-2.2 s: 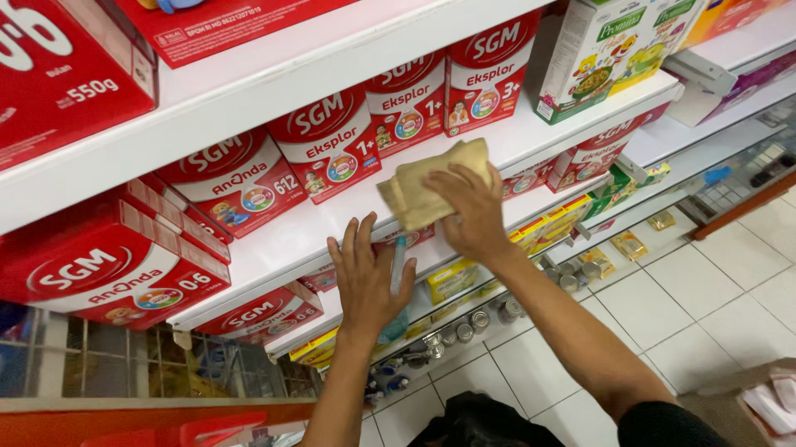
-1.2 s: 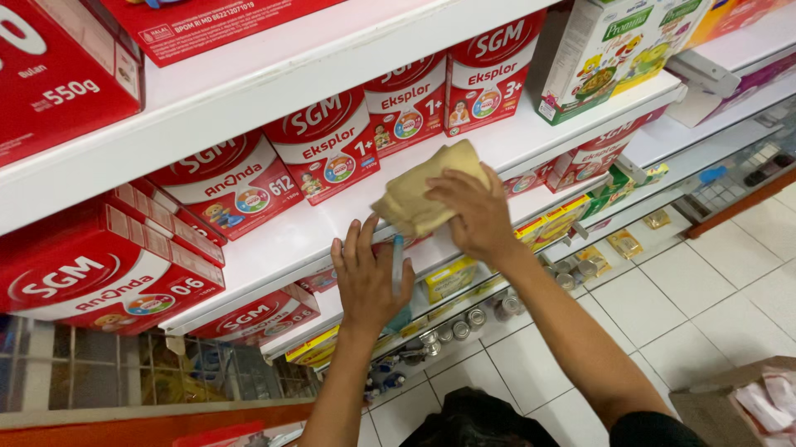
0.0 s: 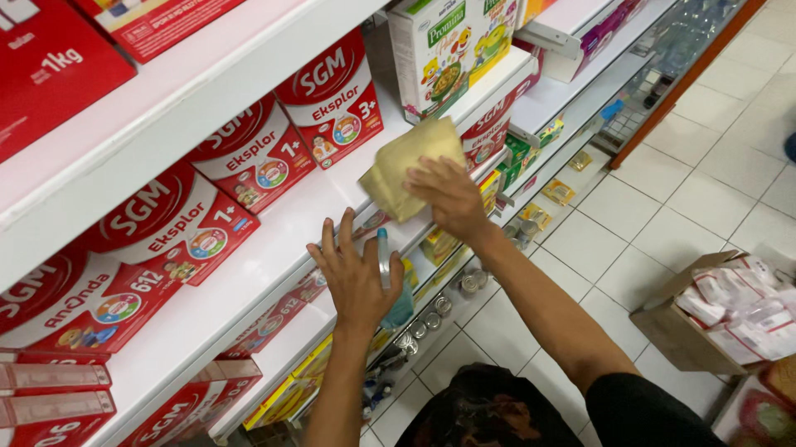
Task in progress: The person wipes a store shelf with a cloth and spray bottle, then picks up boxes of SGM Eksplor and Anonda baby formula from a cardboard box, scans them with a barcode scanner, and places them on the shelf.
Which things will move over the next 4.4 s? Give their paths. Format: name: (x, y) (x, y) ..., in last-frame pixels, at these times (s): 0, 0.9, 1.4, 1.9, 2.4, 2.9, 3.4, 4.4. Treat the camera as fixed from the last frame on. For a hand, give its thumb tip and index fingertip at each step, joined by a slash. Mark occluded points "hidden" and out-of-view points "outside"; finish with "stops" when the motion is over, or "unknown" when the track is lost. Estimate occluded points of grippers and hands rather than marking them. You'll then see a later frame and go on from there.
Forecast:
yellow wiping cloth: (413, 166) (492, 102) (491, 98) (497, 102) (493, 108) (486, 110) (415, 154) (315, 219)
blue spray bottle: (393, 288) (472, 213) (486, 205) (484, 206) (483, 207) (467, 213) (419, 248) (339, 312)
left hand: (393, 258)/(375, 243) (478, 184)/(462, 170) (491, 177)/(472, 157) (488, 178)/(470, 165) (485, 178)/(470, 161) (471, 189)/(456, 175) (423, 223)/(405, 200) (338, 284)/(314, 267)
right hand: (436, 187)/(409, 182) (491, 133)/(480, 108) (493, 129)/(478, 104) (502, 140)/(493, 100) (492, 143)/(490, 106) (476, 145)/(484, 106) (417, 190)/(406, 154) (330, 254)/(298, 225)

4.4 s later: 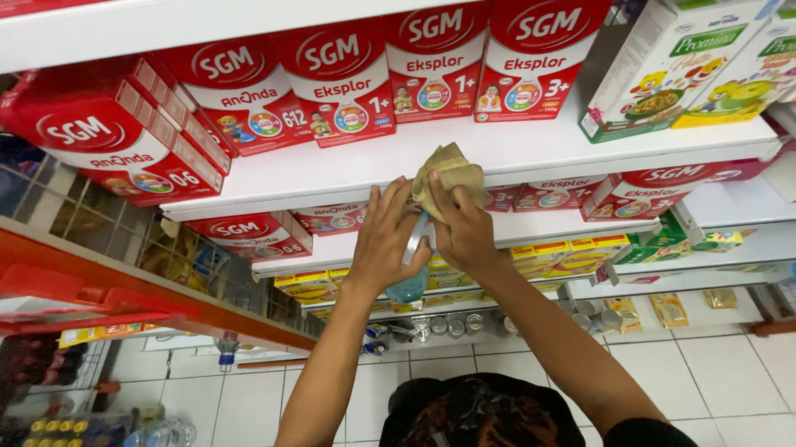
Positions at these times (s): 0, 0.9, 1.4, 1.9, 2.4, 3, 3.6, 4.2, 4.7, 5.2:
yellow wiping cloth: (448, 178) (486, 177) (332, 197) (287, 205) (315, 215) (457, 195) (673, 192) (667, 298) (626, 265) (642, 255)
blue spray bottle: (409, 266) (416, 269) (327, 296) (279, 313) (306, 307) (406, 293) (536, 296) (548, 304) (546, 314) (551, 313)
left hand: (425, 243)/(417, 215) (431, 249)/(423, 232) (327, 274)/(318, 258) (262, 292)/(268, 273) (298, 286)/(293, 272) (417, 269)/(415, 250) (556, 275)/(558, 259) (574, 294)/(578, 271) (570, 300)/(572, 281) (573, 300)/(574, 279)
right hand: (437, 215)/(432, 173) (455, 204)/(453, 169) (315, 236)/(290, 202) (277, 244)/(238, 224) (295, 262)/(260, 236) (438, 235)/(409, 214) (645, 223)/(637, 190) (683, 306)/(681, 298) (603, 264)/(609, 266) (615, 260)/(624, 255)

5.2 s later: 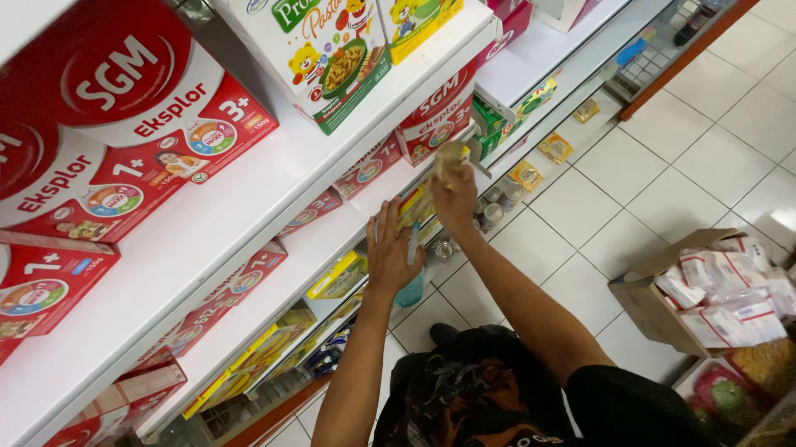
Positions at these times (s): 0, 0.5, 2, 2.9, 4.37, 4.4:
yellow wiping cloth: (451, 160) (469, 137) (421, 182) (406, 198) (274, 309) (266, 316)
blue spray bottle: (410, 273) (409, 274) (408, 274) (391, 295) (298, 381) (292, 388)
left hand: (419, 248)/(409, 227) (418, 250)/(407, 229) (415, 257)/(405, 233) (399, 275)/(389, 250) (296, 363)/(276, 349) (290, 369)/(271, 357)
right hand: (435, 180)/(438, 171) (469, 152)/(469, 146) (419, 208)/(412, 184) (408, 224)/(392, 203) (302, 335)/(270, 319) (296, 342)/(263, 327)

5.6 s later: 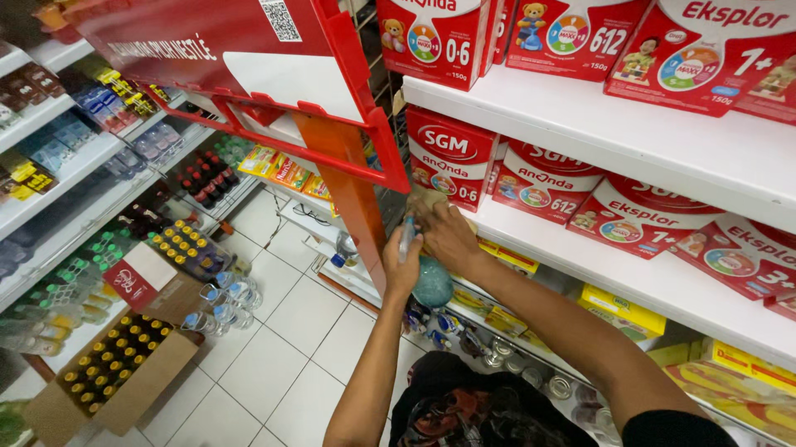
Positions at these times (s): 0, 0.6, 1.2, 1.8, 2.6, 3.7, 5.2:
yellow wiping cloth: (425, 202) (536, 243) (573, 259) (461, 216) (637, 270) (714, 354) (749, 386)
blue spray bottle: (424, 271) (510, 309) (544, 318) (448, 281) (557, 304) (591, 333) (676, 392)
left hand: (420, 237)/(416, 223) (524, 277)/(524, 268) (564, 294)/(564, 283) (459, 246)/(452, 235) (584, 282)/(582, 271) (619, 321)/(624, 304) (692, 390)/(682, 365)
right hand: (424, 240)/(420, 219) (537, 289)/(528, 261) (562, 300)/(560, 280) (459, 252)/(455, 231) (635, 298)/(643, 274) (706, 352)/(731, 352) (727, 382)/(747, 379)

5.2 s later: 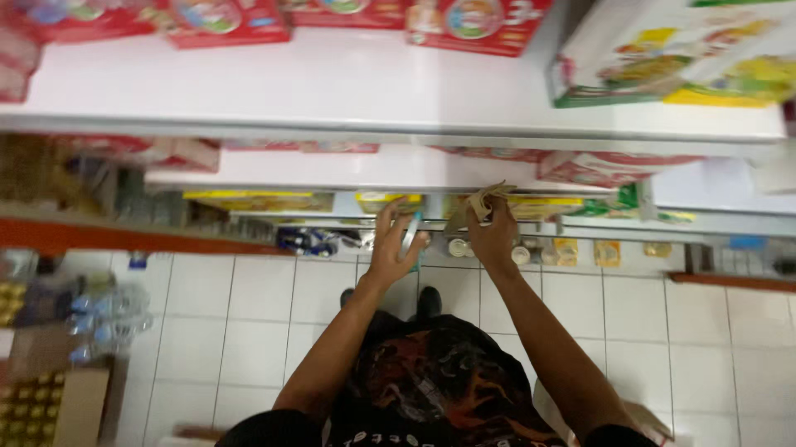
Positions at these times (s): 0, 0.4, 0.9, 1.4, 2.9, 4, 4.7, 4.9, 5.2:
yellow wiping cloth: (483, 202) (311, 212) (150, 230) (221, 299) (315, 400) outside outside outside outside
blue spray bottle: (413, 242) (318, 274) (234, 305) (281, 316) (366, 395) outside outside outside outside
left hand: (423, 235)/(414, 216) (321, 253)/(317, 240) (233, 289)/(232, 278) (279, 286)/(289, 277) (346, 363)/(341, 349) outside outside outside outside
right hand: (468, 206)/(481, 197) (342, 218)/(347, 202) (230, 230)/(229, 222) (293, 275)/(304, 249) (354, 336)/(337, 317) outside outside outside outside

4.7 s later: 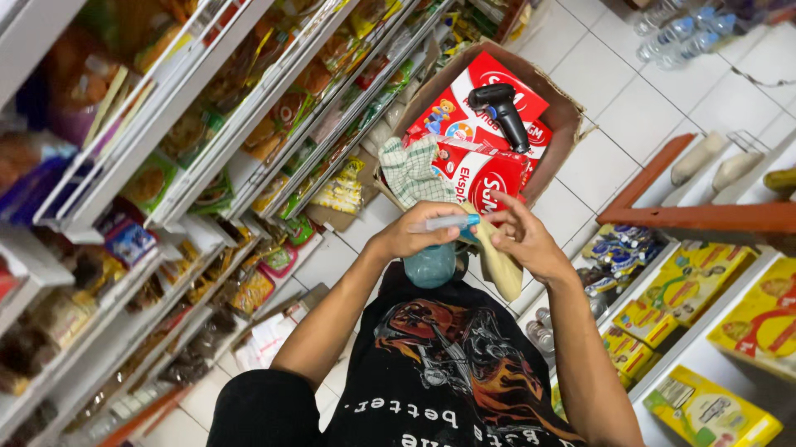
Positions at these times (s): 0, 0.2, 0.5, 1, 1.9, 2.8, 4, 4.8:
yellow wiping cloth: (500, 258) (493, 239) (489, 235) (467, 122) (446, 149) (552, 155) stops
blue spray bottle: (433, 255) (422, 254) (418, 260) (386, 228) (388, 214) (584, 235) (592, 181) (568, 206)
red SGM Eksplor formula box: (480, 181) (480, 181) (480, 181) (480, 181) (480, 181) (480, 181) (480, 181) (515, 237)
left hand: (459, 233)/(471, 234) (456, 236)/(464, 233) (436, 240)/(444, 230) (388, 200)/(394, 191) (395, 192)/(397, 180) (573, 281)/(606, 213) (485, 211)/(486, 195) (513, 219)/(518, 192)
right hand: (488, 238)/(489, 195) (485, 247)/(482, 232) (485, 245)/(479, 224) (475, 132)/(471, 120) (442, 159)/(446, 152) (543, 228)/(572, 205) (600, 183)/(619, 176) (565, 206)/(572, 195)

